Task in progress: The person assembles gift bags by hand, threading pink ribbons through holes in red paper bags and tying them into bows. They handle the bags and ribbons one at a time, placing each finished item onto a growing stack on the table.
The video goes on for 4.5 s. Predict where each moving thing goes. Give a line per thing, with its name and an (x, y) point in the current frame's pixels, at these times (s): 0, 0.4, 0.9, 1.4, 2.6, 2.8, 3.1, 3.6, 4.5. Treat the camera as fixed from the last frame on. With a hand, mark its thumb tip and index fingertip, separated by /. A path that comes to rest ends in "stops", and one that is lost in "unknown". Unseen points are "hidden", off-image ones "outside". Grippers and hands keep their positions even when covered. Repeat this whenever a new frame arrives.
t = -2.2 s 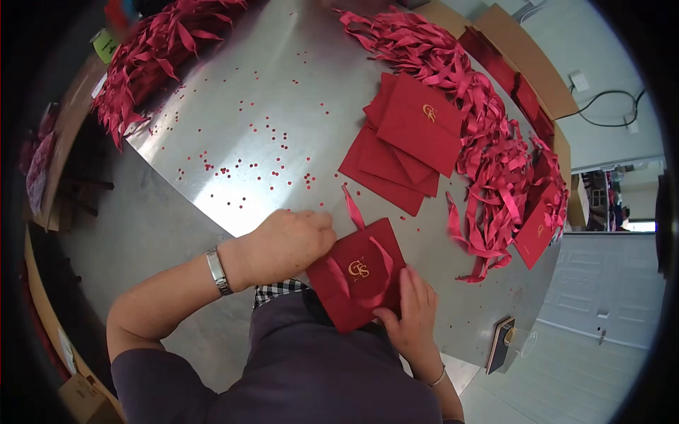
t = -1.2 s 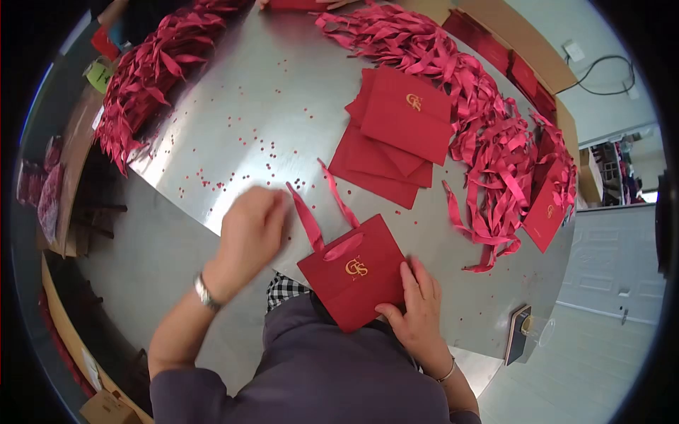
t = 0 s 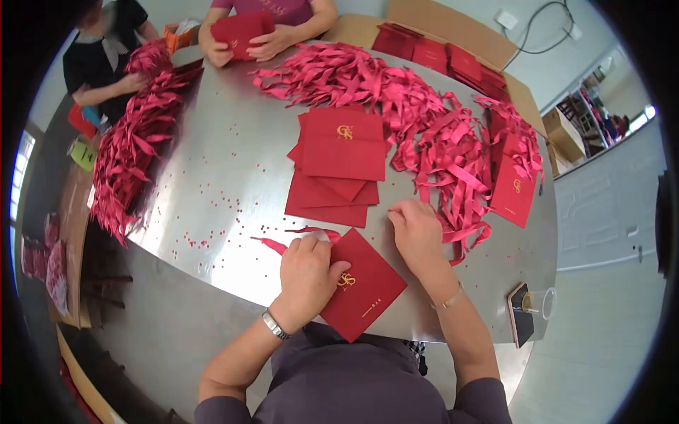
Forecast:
red paper gift bag: (352, 284) (340, 289) (338, 294) (333, 294) (337, 295) (337, 294) (337, 295) (335, 303) (330, 301)
pink satin ribbon: (284, 242) (304, 238) stops
pink satin ribbon: (451, 238) (410, 250) (403, 243) (408, 240) (366, 272) (378, 279) (352, 291) (344, 273) (340, 268)
left hand: (340, 264)/(329, 245) (339, 265)/(340, 252) (337, 268)/(341, 258) (327, 259)/(339, 253) (302, 296)/(296, 282) (301, 300)/(294, 286) (298, 301)/(293, 287) (303, 303)/(300, 293) (300, 303)/(297, 297)
right hand: (390, 214)/(397, 210) (350, 263)/(356, 261) (344, 266)/(352, 267) (340, 271)/(345, 252) (417, 291)/(416, 264) (441, 315)/(440, 285) (394, 364)/(381, 345) (321, 312)/(322, 301) (315, 300)/(320, 301)

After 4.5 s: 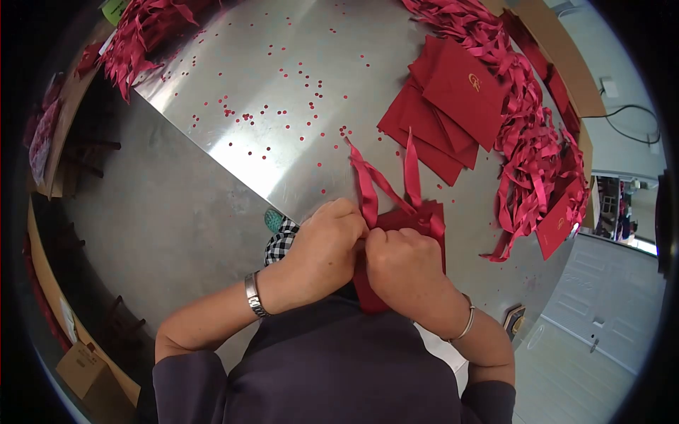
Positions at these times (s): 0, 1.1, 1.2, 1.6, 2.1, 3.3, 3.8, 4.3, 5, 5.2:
red paper gift bag: (397, 254) (394, 245) (392, 249) (394, 250) (387, 244) (382, 243) (376, 243) (561, 260) (561, 232) (561, 232)
pink satin ribbon: (426, 223) (431, 231) (426, 264) (420, 279) (382, 221) (374, 218) (376, 224) (578, 239) hidden hidden
left hand: (355, 243)/(358, 234) (348, 233)/(354, 234) (347, 236)/(347, 236) (346, 235)/(348, 236) (292, 122)/(302, 109) (365, 160)/(364, 158) (343, 247)/(336, 234) (579, 241)/(584, 229) (568, 197)/(581, 187) (510, 110)/(518, 91)
right hand: (377, 246)/(385, 251) (385, 284)/(399, 273) (438, 272)/(451, 265) (410, 288)/(398, 285) (387, 278)/(389, 270) (391, 278)/(393, 276) (391, 292)/(392, 284) (493, 311)/(495, 306) (483, 296)/(485, 288) (476, 296)/(479, 289)

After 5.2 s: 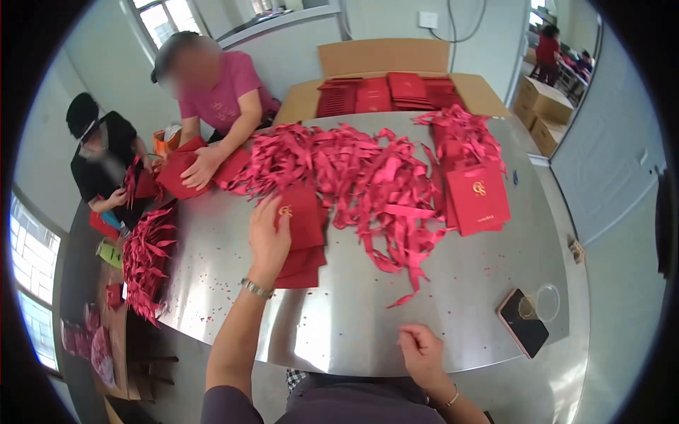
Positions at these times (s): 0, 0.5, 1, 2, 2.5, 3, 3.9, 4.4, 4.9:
red paper gift bag: (294, 219) (297, 265) (306, 285) (325, 336) (320, 344) (319, 340) (319, 339) (323, 342) hidden
pink satin ribbon: hidden hidden (358, 294) (369, 303) (360, 298) (336, 294) (327, 288) (363, 292) (363, 295)
left hand: (289, 217)/(282, 200) (279, 300)/(267, 279) (283, 275)/(271, 253) (295, 322)/(299, 310) (312, 318)/(315, 313) (299, 318)/(307, 311) (297, 317)/(299, 311) (291, 313)/(295, 307) (293, 317)/(299, 312)
right hand: (400, 338)/(400, 332) (344, 248)/(344, 226) (390, 302)/(385, 290) (320, 319)/(324, 312) (313, 325)/(315, 319) (309, 316)/(310, 312) (305, 312)/(306, 309) (297, 312)/(304, 313) (298, 315)/(306, 315)

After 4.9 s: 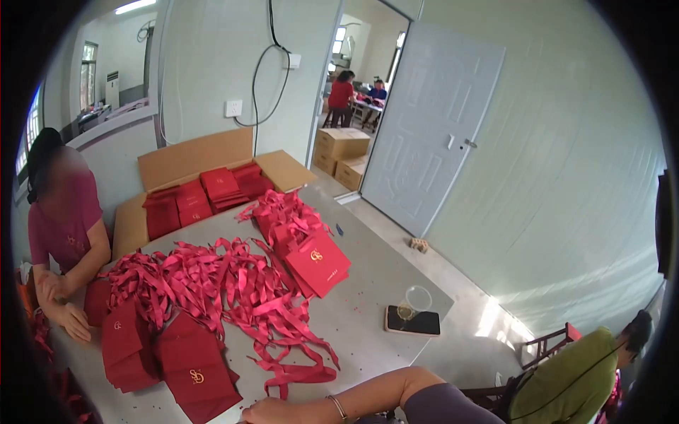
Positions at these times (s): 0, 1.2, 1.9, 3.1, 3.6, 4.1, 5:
pink satin ribbon: (284, 382) (283, 387) (240, 419) (266, 418) outside (273, 410) (256, 423)
left hand: outside outside/(250, 421) (210, 419)/(211, 421) outside outside outside outside
right hand: outside/(256, 423) outside/(257, 419) outside/(260, 416) (298, 409)/(281, 397) (332, 401)/(318, 391) outside outside

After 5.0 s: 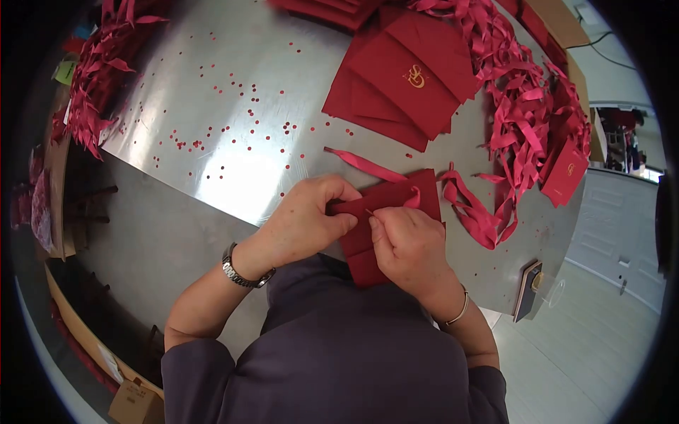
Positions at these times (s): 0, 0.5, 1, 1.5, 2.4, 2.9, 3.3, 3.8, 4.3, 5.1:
red paper gift bag: (386, 228) (387, 227) (387, 229) (390, 226) (390, 224) (381, 213) (380, 212) (382, 214) (385, 214) (383, 223)
pink satin ribbon: (412, 195) (414, 193) (407, 186) (402, 178) (397, 216) (357, 211) (350, 194) (351, 193) (362, 194) (339, 212)
left hand: (352, 224)/(353, 207) (346, 211)/(349, 200) (346, 216)/(350, 203) (347, 213)/(356, 197) (335, 221)/(338, 219) (258, 167)/(253, 166) (225, 166)/(223, 164) (313, 152)/(310, 150) (332, 176)/(332, 153) (368, 172)/(372, 156)
right hand: (374, 221)/(380, 221) (372, 217)/(381, 221) (369, 211)/(382, 218) (364, 214)/(371, 213) (401, 255)/(413, 239) (370, 265)/(411, 204) (372, 265)/(399, 213) (374, 265)/(399, 214) (373, 267)/(400, 215) (473, 174)/(475, 169)

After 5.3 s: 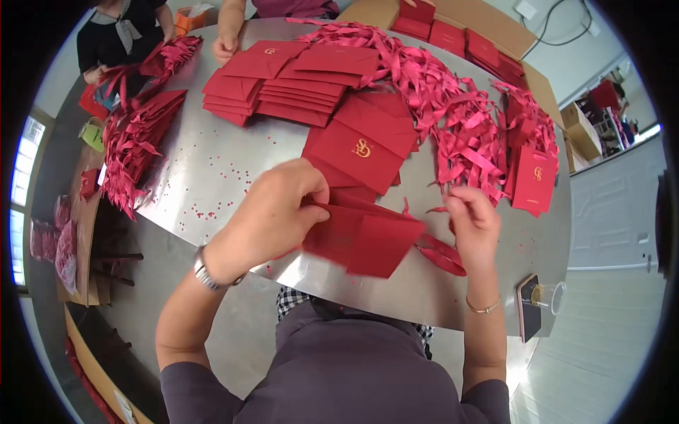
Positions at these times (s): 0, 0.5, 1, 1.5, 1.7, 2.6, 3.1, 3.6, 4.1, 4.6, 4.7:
red paper gift bag: (359, 235) (324, 253) (329, 266) (327, 269) (327, 269) (324, 270) (314, 277) (317, 275) (320, 272) (330, 275) (328, 275)
pink satin ribbon: (312, 242) (312, 203) stops
pink satin ribbon: (440, 252) (424, 246) (421, 242) (409, 235) (409, 235) (403, 236) (398, 234) (334, 249) (356, 257) (370, 269) (367, 268)
left hand: (317, 216)/(313, 204) (263, 262)/(272, 253) (330, 238)/(329, 228) (324, 242)/(329, 232) (323, 241)/(329, 231) (322, 243)/(326, 233) (322, 239)/(330, 236) (270, 211)/(271, 209) (288, 265)/(288, 251) (294, 264)/(285, 255) (294, 262)/(284, 257)
right hand: (449, 200)/(448, 194) (350, 270)/(350, 263) (346, 243)/(351, 239) (341, 244)/(349, 245) (344, 248)/(348, 246) (337, 244)/(345, 246) (332, 250)/(340, 247) (330, 263)/(348, 254) (388, 295)/(387, 265) (445, 345)/(434, 314) (442, 346)/(436, 305)

